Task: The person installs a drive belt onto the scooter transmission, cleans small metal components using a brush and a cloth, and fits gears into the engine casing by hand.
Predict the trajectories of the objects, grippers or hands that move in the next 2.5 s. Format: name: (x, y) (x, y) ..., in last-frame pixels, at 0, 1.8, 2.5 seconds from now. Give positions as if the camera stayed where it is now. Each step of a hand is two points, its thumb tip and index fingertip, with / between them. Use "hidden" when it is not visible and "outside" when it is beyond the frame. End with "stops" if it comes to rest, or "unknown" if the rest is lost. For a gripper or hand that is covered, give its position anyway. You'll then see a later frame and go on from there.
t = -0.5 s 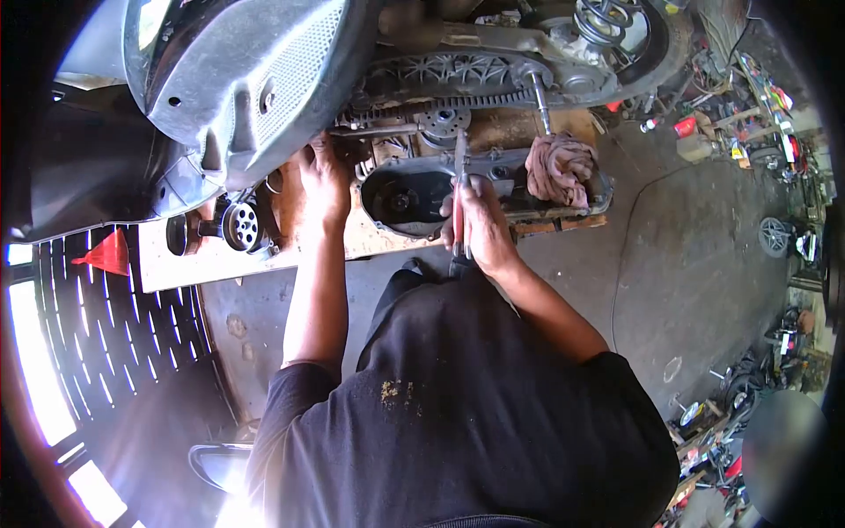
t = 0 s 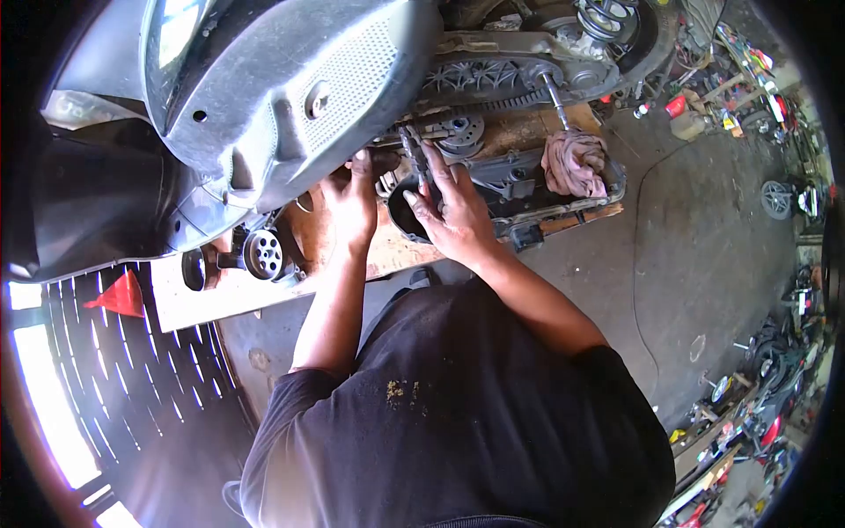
red-handled metal pliers: (422, 172) (472, 185) (489, 183)
left hand: (358, 152)/(328, 137) (371, 157)/(356, 141) (374, 159)/(355, 140)
right hand: (417, 197)/(434, 142) (413, 202)/(424, 174) (494, 212)/(500, 182)

